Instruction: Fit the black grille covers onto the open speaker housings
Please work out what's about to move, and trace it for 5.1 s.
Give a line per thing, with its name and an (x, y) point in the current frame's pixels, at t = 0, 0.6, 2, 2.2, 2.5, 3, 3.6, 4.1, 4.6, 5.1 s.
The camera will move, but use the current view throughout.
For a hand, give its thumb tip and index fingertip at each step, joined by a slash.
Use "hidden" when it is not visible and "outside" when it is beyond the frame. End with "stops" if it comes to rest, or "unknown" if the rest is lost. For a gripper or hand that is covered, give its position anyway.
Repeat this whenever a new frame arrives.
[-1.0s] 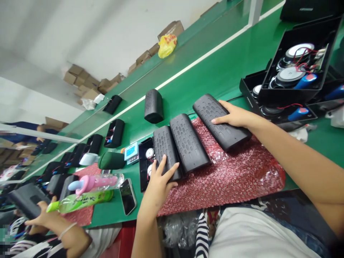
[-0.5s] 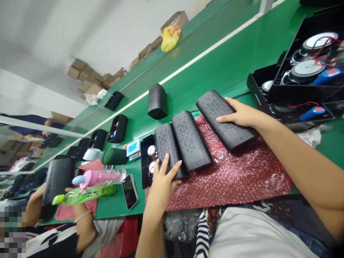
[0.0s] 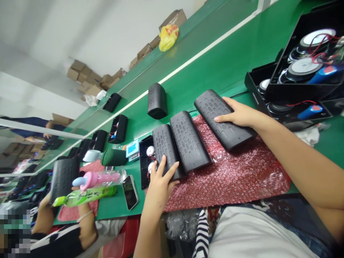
black speaker with patterned grille: (224, 120) (224, 119) (221, 122) (221, 119) (180, 113) (148, 129) (153, 131) (147, 135) (147, 137) (149, 133)
left hand: (173, 178)/(176, 163) (177, 173)/(177, 158) (169, 146)/(164, 134) (175, 139)/(167, 124) (177, 140)/(155, 111) (121, 139)/(128, 115) (157, 132)/(130, 116) (146, 145)/(127, 120) (137, 143)/(126, 120) (135, 137)/(131, 119)
right hand: (213, 120)/(220, 98) (214, 119)/(220, 99) (215, 118)/(216, 107) (220, 112)/(220, 103) (182, 129)/(197, 66) (136, 143)/(136, 84) (144, 117)/(156, 91) (152, 144)/(150, 92) (147, 144)/(152, 92) (151, 147)/(159, 96)

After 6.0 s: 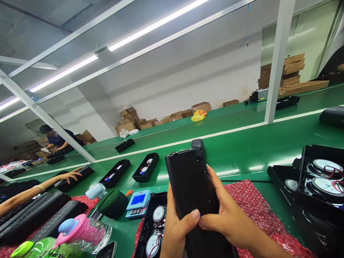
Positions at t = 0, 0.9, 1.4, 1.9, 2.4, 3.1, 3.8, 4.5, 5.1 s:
left hand: (197, 207)/(177, 177) (198, 210)/(178, 175) (198, 211)/(179, 175) (198, 212)/(178, 177) (198, 212)/(179, 176) (199, 211)/(180, 176) (199, 212)/(181, 176) (211, 224)/(178, 176) (213, 227)/(180, 178)
right hand: (200, 223)/(205, 168) (202, 222)/(207, 168) (201, 222)/(207, 168) (202, 225)/(207, 169) (201, 224)/(207, 168) (202, 224)/(207, 168) (203, 226)/(208, 168) (206, 222)/(206, 165) (209, 226)/(207, 165)

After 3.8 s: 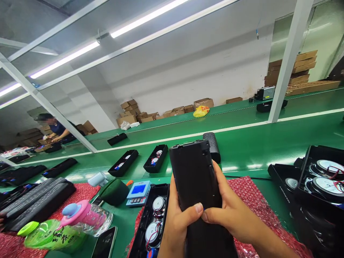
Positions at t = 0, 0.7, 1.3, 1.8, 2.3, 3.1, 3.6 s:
left hand: (201, 203)/(183, 169) (212, 215)/(180, 168) (214, 217)/(182, 171) (215, 218)/(182, 170) (215, 218)/(182, 172) (216, 218)/(184, 169) (212, 208)/(183, 168)
right hand: (204, 216)/(210, 162) (207, 213)/(208, 159) (210, 216)/(210, 159) (210, 218)/(209, 159) (211, 218)/(209, 159) (211, 216)/(210, 159) (209, 209)/(208, 158)

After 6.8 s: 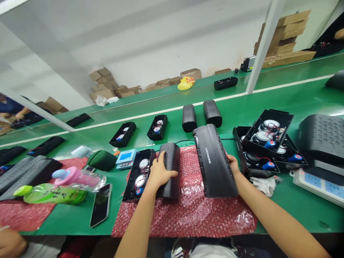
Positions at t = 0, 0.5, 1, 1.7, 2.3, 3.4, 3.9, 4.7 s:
black speaker with patterned grille: (169, 172) (181, 197) (178, 200) (177, 201) (177, 199) (176, 196) stops
black speaker with patterned grille: (214, 161) (223, 182) (208, 190) (205, 197) (205, 194) stops
left hand: (176, 172)/(163, 152) (177, 195)/(164, 179) (173, 195)/(163, 181) (175, 196)/(165, 183) (175, 196)/(165, 185) (176, 192)/(166, 183) stops
right hand: (217, 149)/(211, 154) (217, 174)/(220, 159) (197, 188)/(206, 165) (204, 193)/(209, 174) (203, 192)/(209, 173) stops

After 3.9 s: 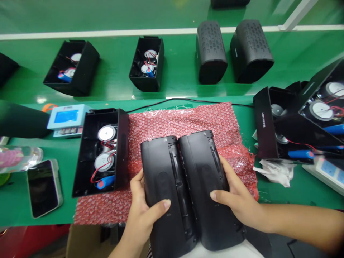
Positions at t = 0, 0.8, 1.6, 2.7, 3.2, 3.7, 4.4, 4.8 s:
black speaker with patterned grille: (168, 196) (168, 197) (167, 202) (160, 175) (161, 174) (160, 176) hidden hidden
black speaker with patterned grille: (211, 189) (211, 189) (211, 189) (204, 171) (206, 178) (206, 180) hidden hidden
open black speaker housing: (147, 63) (147, 63) (147, 63) (160, 50) (227, 113) (241, 118) (248, 121) (248, 121)
open black speaker housing: (72, 67) (72, 67) (72, 67) (72, 67) (72, 67) (72, 67) (73, 64) (113, 63)
left hand: (169, 194)/(149, 171) (169, 194)/(148, 170) (170, 214)/(203, 200) (185, 193)/(200, 194) (182, 196)/(198, 193) (184, 201)/(199, 194) unknown
right hand: (212, 191)/(215, 154) (212, 191)/(215, 154) (212, 182)/(214, 152) (160, 81)/(163, 72) (238, 142)/(235, 142) (232, 153)/(233, 146) (76, 93)/(72, 81) (124, 81)/(123, 73)

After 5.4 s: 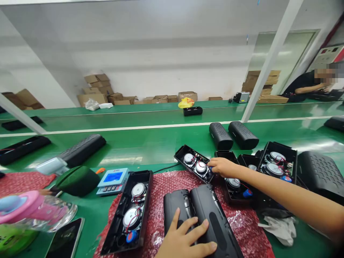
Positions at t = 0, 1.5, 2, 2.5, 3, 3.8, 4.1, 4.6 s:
black speaker with patterned grille: (181, 224) (187, 247) (187, 255) stops
black speaker with patterned grille: (215, 221) (224, 244) stops
left hand: (203, 245)/(215, 245) (183, 238)/(188, 216) (184, 222)/(166, 199) (184, 222)/(166, 201) (184, 223)/(165, 206) (188, 246)/(166, 209) (188, 252)/(164, 209) (189, 250)/(164, 208)
right hand: (218, 174)/(216, 176) (222, 222)/(222, 197) (215, 216)/(213, 196) stops

